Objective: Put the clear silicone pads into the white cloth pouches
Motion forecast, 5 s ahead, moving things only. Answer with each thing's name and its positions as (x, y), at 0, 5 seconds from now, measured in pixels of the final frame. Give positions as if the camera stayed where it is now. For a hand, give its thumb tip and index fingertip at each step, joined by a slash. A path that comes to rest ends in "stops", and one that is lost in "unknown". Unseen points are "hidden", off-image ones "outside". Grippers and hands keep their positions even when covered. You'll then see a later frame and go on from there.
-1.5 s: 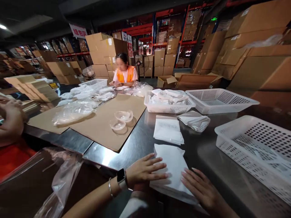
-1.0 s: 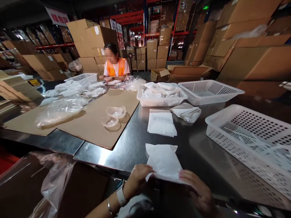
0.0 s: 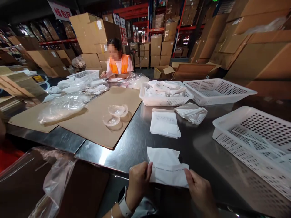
white cloth pouch: (166, 167) (168, 87)
clear silicone pad: (116, 111) (190, 122)
left hand: (149, 163)/(147, 175) (163, 132)/(161, 134)
right hand: (185, 171)/(189, 185) (196, 121)/(196, 121)

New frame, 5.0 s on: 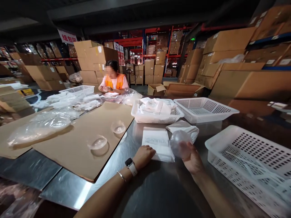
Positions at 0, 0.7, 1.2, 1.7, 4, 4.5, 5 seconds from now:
clear silicone pad: (181, 144) (179, 144) (156, 179) (150, 186) hidden hidden hidden
white cloth pouch: (157, 145) (156, 146) (154, 151) (150, 152) hidden hidden (162, 173)
left hand: (155, 154)/(152, 157) (155, 153)/(152, 155) (154, 170)/(153, 171) (144, 168)/(145, 168) unknown
right hand: (186, 143)/(186, 142) (184, 143)/(185, 142) (161, 193)/(163, 190) (155, 194)/(152, 195) unknown

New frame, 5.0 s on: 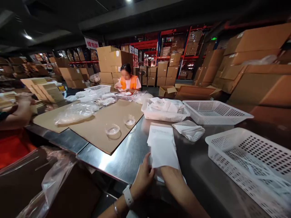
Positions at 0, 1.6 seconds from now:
white cloth pouch: (164, 157) (163, 167)
left hand: (154, 168)/(151, 154) (140, 162)/(146, 152)

